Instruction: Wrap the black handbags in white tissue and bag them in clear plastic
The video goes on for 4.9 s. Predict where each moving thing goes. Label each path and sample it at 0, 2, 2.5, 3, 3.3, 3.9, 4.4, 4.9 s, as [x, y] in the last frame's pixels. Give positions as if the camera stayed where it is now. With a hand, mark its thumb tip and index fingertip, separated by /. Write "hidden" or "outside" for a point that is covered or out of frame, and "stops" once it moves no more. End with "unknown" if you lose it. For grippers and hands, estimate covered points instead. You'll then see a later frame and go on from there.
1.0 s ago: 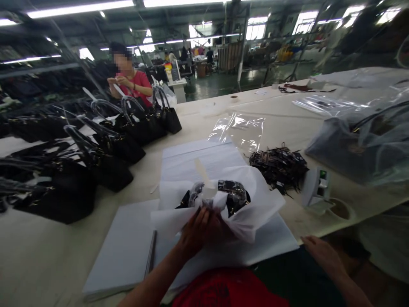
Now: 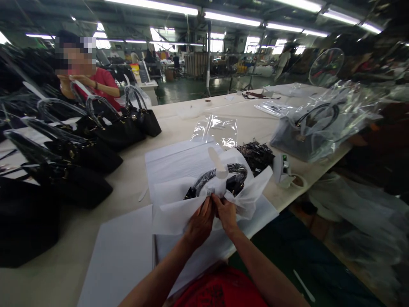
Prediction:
small black tag with loop: hidden hidden [279, 151] [285, 173] [283, 211] [260, 218] [217, 221] [208, 204]
right hand: [212, 194]/[215, 208] [261, 169]/[258, 169] [273, 147]/[275, 150] [297, 171]/[292, 177] [288, 206]/[284, 212] [258, 215]/[258, 212] [224, 234]/[217, 231] [208, 198]/[208, 203]

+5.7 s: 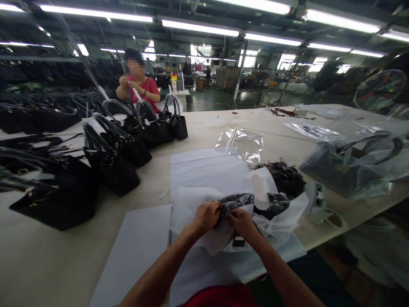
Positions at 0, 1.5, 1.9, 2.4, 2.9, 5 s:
black handbag wrapped in white tissue: [246, 215] [246, 222] [242, 219] [242, 220] [244, 216] [239, 220]
left hand: [217, 211]/[223, 211] [216, 232]/[215, 239] [222, 236]/[221, 243] [219, 243]/[216, 245] [222, 252]/[223, 242] [239, 303]/[243, 283]
right hand: [226, 214]/[231, 223] [230, 245]/[226, 234] [238, 266]/[234, 263] [230, 231]/[230, 224] [228, 224]/[228, 221] [231, 239]/[232, 242]

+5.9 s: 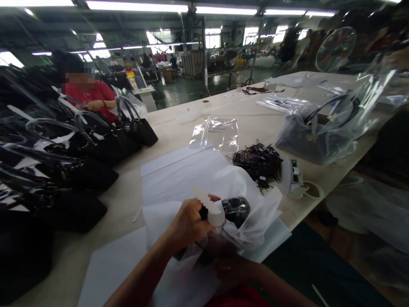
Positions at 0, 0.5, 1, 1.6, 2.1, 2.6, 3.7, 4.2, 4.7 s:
black handbag wrapped in white tissue: [214, 230] [212, 211] [203, 214] [203, 214] [208, 207] stops
white paper sheet: [115, 269] [115, 269] [115, 269] [115, 269] [115, 269] [115, 269] outside [87, 224] [113, 271]
left hand: [224, 221]/[220, 201] [216, 236]/[210, 241] [211, 275]/[213, 277] [208, 282]/[220, 268] [208, 288]/[216, 265] outside outside unknown

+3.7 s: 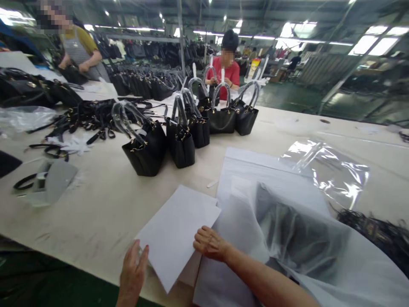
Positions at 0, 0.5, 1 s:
white paper sheet: [178, 235] [269, 191] [211, 221]
right hand: [193, 243]/[198, 247] [273, 245]/[275, 245] [237, 244]/[234, 237]

